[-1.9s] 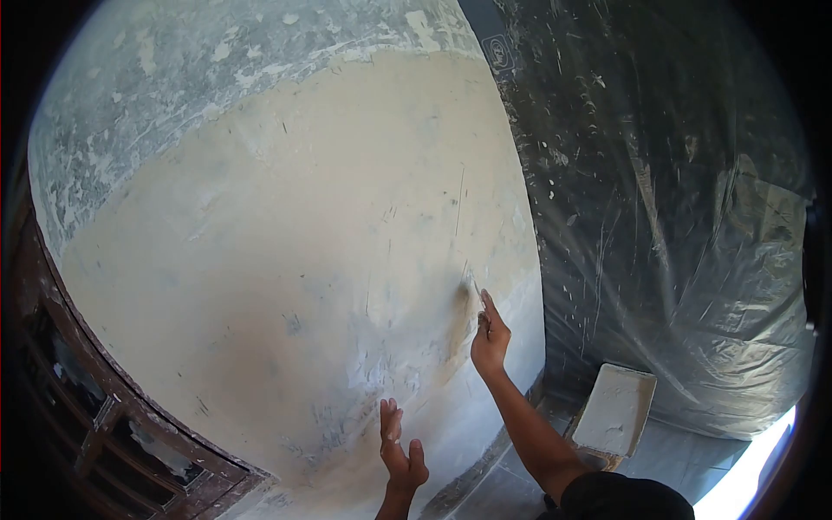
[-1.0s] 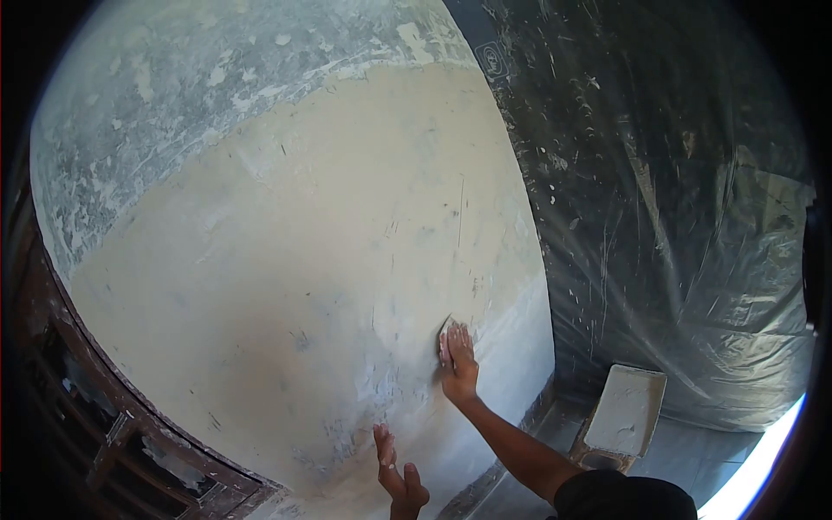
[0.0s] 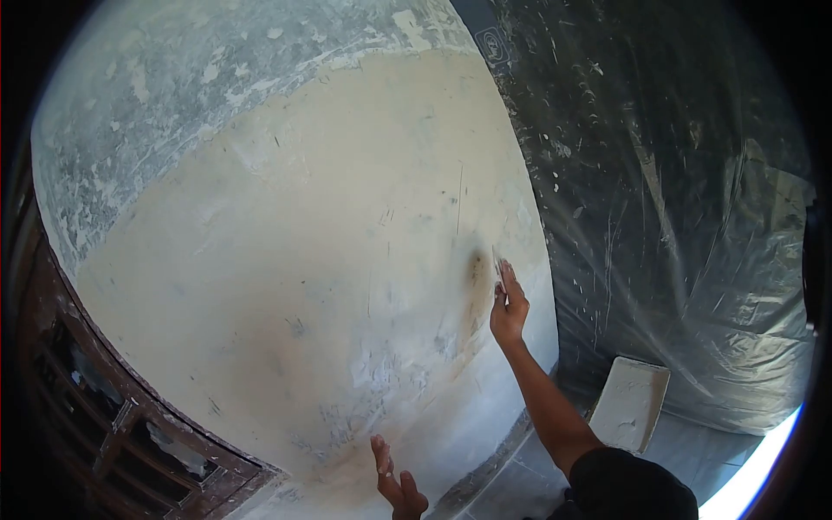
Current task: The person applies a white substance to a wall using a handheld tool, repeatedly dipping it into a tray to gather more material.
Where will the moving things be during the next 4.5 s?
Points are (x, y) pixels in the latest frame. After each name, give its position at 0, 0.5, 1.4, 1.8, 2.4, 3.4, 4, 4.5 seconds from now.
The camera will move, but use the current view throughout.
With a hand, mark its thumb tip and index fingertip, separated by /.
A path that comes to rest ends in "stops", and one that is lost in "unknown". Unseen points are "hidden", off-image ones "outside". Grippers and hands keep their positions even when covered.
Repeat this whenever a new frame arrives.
plaster-covered red hand scraper: (498, 270) (515, 449) (661, 407) (655, 420) (655, 442) (624, 424) stops
right hand: (498, 290)/(503, 263) (523, 447)/(518, 445) (667, 411)/(666, 407) (658, 431)/(657, 423) (650, 454)/(648, 443) (632, 433)/(625, 430) stops

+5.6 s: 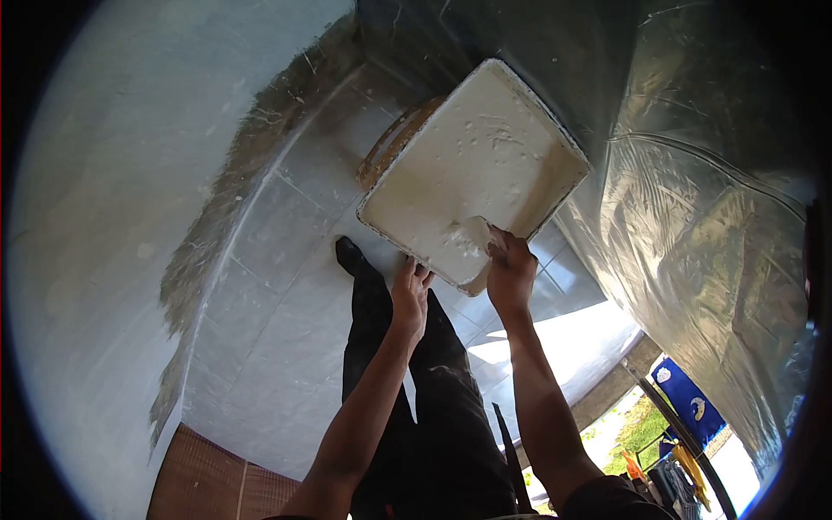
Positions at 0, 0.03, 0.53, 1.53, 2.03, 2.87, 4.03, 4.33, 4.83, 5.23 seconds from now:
plaster-covered red hand scraper: (478, 235) (484, 233) (522, 250) (609, 499) hidden hidden hidden hidden hidden hidden
left hand: (408, 258)/(422, 246) (408, 258)/(422, 246) (400, 264)/(411, 250) (200, 433)/(186, 300) unknown
right hand: (492, 249)/(489, 229) (500, 247)/(497, 226) (534, 263)/(535, 238) (689, 490)/(697, 381) unknown

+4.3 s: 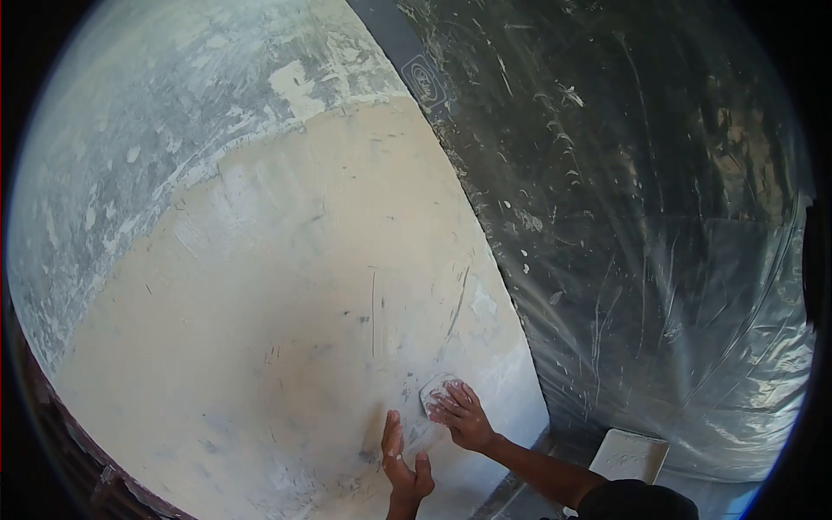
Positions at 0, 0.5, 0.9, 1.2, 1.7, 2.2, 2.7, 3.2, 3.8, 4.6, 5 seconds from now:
plaster-covered red hand scraper: (439, 395) (453, 376) (454, 300) (443, 368) (434, 397) (446, 419) (445, 425) (439, 374) (458, 358) (454, 433) (474, 307)
right hand: (446, 419)/(429, 410) (455, 398)/(446, 381) (450, 329)/(441, 306) (455, 396)/(438, 382) (448, 421)/(431, 411) (458, 435)/(443, 426) (453, 442)/(434, 435) (440, 397)/(428, 379) (457, 378)/(450, 364) (469, 440)/(450, 438) (474, 329)/(467, 309)

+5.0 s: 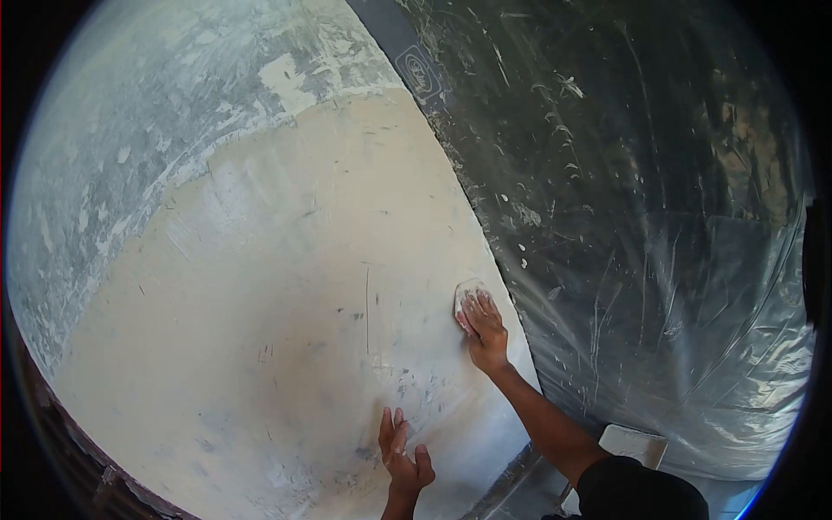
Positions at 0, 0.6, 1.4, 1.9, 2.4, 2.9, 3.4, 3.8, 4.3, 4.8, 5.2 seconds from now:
plaster-covered red hand scraper: (471, 303) (461, 317) (414, 440) (375, 272) (361, 397) (387, 473) (387, 211) (409, 484) (353, 303) (412, 348) (373, 370)
left hand: (420, 443)/(404, 422) (413, 442)/(399, 423) (374, 486)/(360, 467) (349, 507)/(335, 488) (348, 509)/(334, 488) (347, 503)/(333, 483) (348, 487)/(331, 467) (363, 475)/(345, 457) (361, 473)/(344, 455) (368, 468)/(351, 448) (339, 498)/(321, 480)
right hand: (471, 325)/(463, 304) (459, 342)/(453, 321) (413, 458)/(405, 448) (385, 294)/(368, 269) (382, 418)/(360, 408) (401, 486)/(379, 480) (403, 233)/(381, 211) (422, 491)/(398, 491) (378, 326)/(346, 324) (439, 368)/(413, 357) (382, 396)/(364, 376)

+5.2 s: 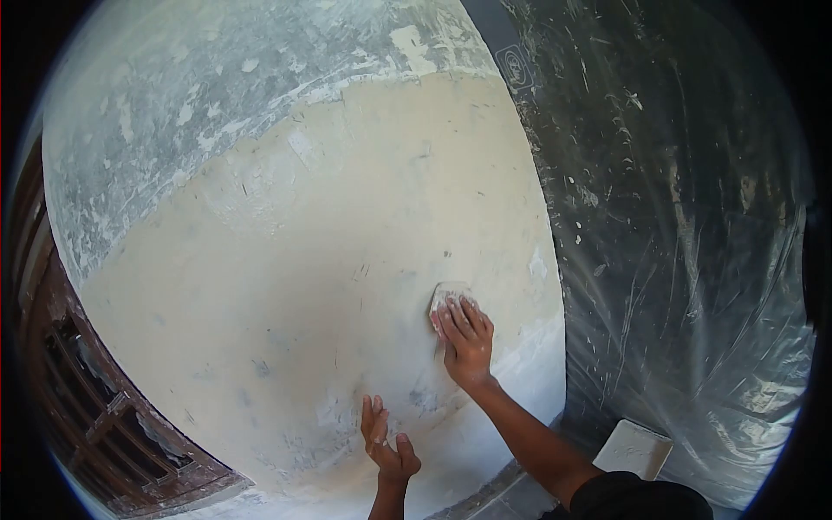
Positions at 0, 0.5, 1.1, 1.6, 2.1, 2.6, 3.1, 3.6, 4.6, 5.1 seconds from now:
plaster-covered red hand scraper: (450, 307) (430, 221) (476, 424) (447, 273) (334, 295) (412, 460) (332, 233) (383, 399) (315, 200) (538, 467)
left hand: (399, 432)/(385, 410) (352, 454)/(336, 432) unknown
right hand: (452, 334)/(443, 310) (448, 247)/(431, 218) (492, 430)/(472, 426) (449, 304)/(443, 275) (354, 309)/(329, 288) (429, 475)/(409, 470) (361, 249)/(324, 235) (403, 414)/(379, 418) (356, 226)/(312, 215) (546, 459)/(539, 459)

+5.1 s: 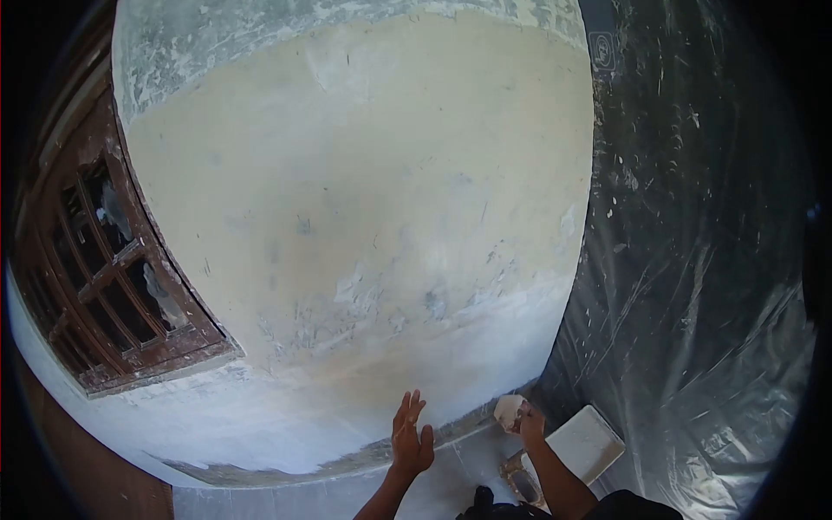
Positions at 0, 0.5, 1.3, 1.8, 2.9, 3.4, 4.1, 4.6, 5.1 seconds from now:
plaster-covered red hand scraper: (511, 412) (551, 482) (587, 482) (576, 503) (590, 515) (602, 500) (594, 471) (596, 473) outside
left hand: (426, 425)/(422, 403) (502, 483)/(497, 466) (545, 499)/(548, 501) stops
right hand: (520, 407)/(513, 405) (566, 481)/(559, 474) (582, 494)/(579, 490) (574, 517)/(567, 515) (598, 510)/(595, 504) (611, 496)/(609, 491) (589, 481)/(591, 477) (589, 485)/(591, 483) outside

